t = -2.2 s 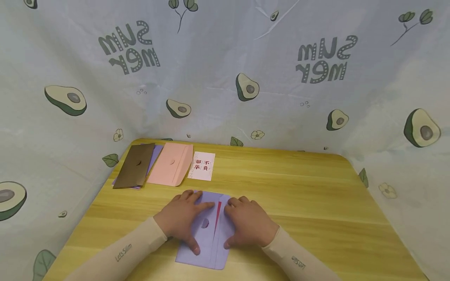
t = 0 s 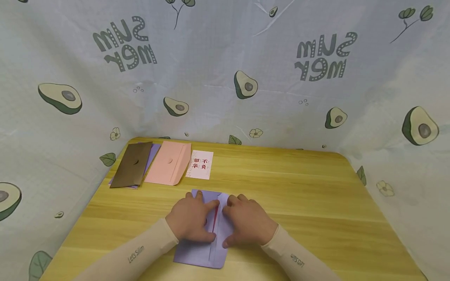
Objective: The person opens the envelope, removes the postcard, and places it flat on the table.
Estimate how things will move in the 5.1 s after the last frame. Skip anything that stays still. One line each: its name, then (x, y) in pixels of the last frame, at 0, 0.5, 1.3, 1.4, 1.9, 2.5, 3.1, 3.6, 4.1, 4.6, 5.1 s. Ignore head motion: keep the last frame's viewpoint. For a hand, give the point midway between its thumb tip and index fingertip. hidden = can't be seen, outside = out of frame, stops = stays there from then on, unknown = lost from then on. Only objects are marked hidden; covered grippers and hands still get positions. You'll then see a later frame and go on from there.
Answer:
red postcard with vertical text: (215, 219) (215, 219) (214, 215) (213, 215) (214, 216) (215, 223) (218, 222) (221, 223) (222, 222) (224, 224) (241, 227)
right hand: (233, 233) (231, 225) (227, 221) (227, 220) (226, 220) (226, 221) (229, 213) (233, 215) (233, 214) (235, 214) (255, 218)

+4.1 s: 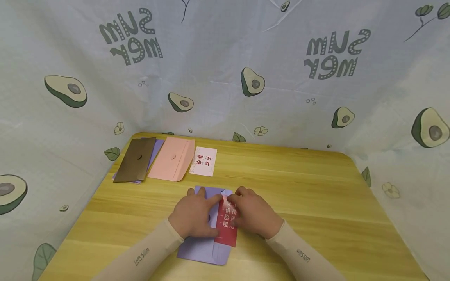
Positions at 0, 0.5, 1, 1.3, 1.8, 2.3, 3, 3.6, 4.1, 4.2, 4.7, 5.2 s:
purple envelope: (207, 225) (206, 225) (208, 225) (209, 225) (210, 225) (210, 225) (211, 225) (221, 224) (233, 204) (236, 200) (240, 178) (237, 166)
red postcard with vertical text: (226, 221) (229, 222) (247, 225) (250, 227) (252, 227) (252, 229) (252, 227) (263, 221) (272, 204) (273, 203) (271, 184) (268, 171)
left hand: (228, 216) (227, 215) (227, 215) (228, 216) (229, 218) (224, 220) (218, 251) (226, 255) (238, 228) (240, 223) (247, 198) (245, 185)
right hand: (238, 213) (239, 213) (259, 217) (263, 221) (265, 223) (264, 222) (255, 242) (266, 238) (277, 219) (277, 216) (276, 198) (273, 185)

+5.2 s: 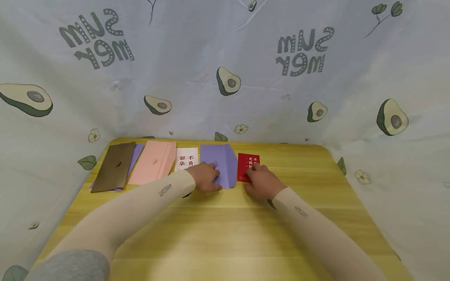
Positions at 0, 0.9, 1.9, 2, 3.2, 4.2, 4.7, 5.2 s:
metallic gold envelope: (115, 166) (115, 166) (115, 166) (112, 165) (113, 166) (108, 165) (113, 166) (174, 190)
left hand: (227, 183) (214, 177) (132, 158) (131, 160) (130, 166) (121, 162) (127, 165) (184, 190)
right hand: (255, 181) (244, 193) (225, 212) (225, 212) (224, 213) (223, 213) (223, 213) (220, 202)

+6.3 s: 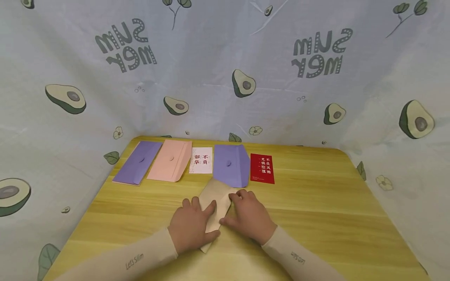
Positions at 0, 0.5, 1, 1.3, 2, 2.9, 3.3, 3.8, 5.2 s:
metallic gold envelope: (210, 214) (213, 222) (215, 226) (215, 226) (214, 225) (214, 225) (214, 225) (215, 225) (218, 226)
left hand: (224, 219) (222, 221) (222, 229) (223, 227) (224, 226) (222, 230) (222, 230) (223, 231) (226, 226)
right hand: (234, 211) (237, 214) (238, 217) (236, 218) (223, 226) (225, 226) (226, 225) (234, 222) (248, 226)

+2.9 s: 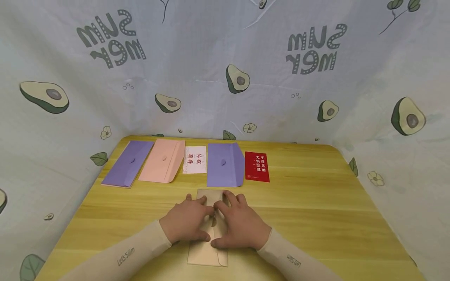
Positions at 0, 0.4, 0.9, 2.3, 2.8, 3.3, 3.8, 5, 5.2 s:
left hand: (217, 232) (217, 232) (218, 232) (221, 227) (236, 216) (239, 217) (236, 216) (234, 211) (234, 210)
right hand: (221, 227) (222, 226) (230, 223) (243, 226) (243, 226) (243, 226) (244, 226) (238, 222) (239, 221)

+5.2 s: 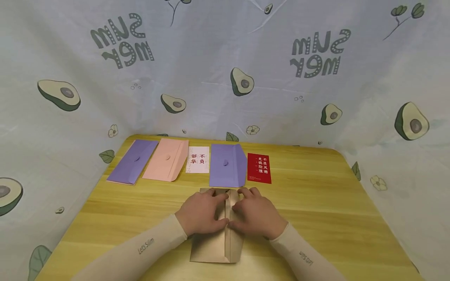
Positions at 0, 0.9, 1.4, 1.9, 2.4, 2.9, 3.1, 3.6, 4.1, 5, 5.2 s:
red postcard with horizontal text: hidden hidden (227, 223) (229, 224) (232, 222) (233, 221) (234, 220) (240, 221) (259, 223) (264, 222) (265, 222)
left hand: (236, 210) (237, 209) (237, 210) (236, 210) (234, 211) (234, 211) (234, 211) (233, 209) (233, 211) (230, 217) (228, 219)
right hand: (240, 220) (235, 212) (236, 215) (238, 214) (242, 214) (241, 205) (243, 208) (255, 210) (275, 211) (279, 213) (280, 215)

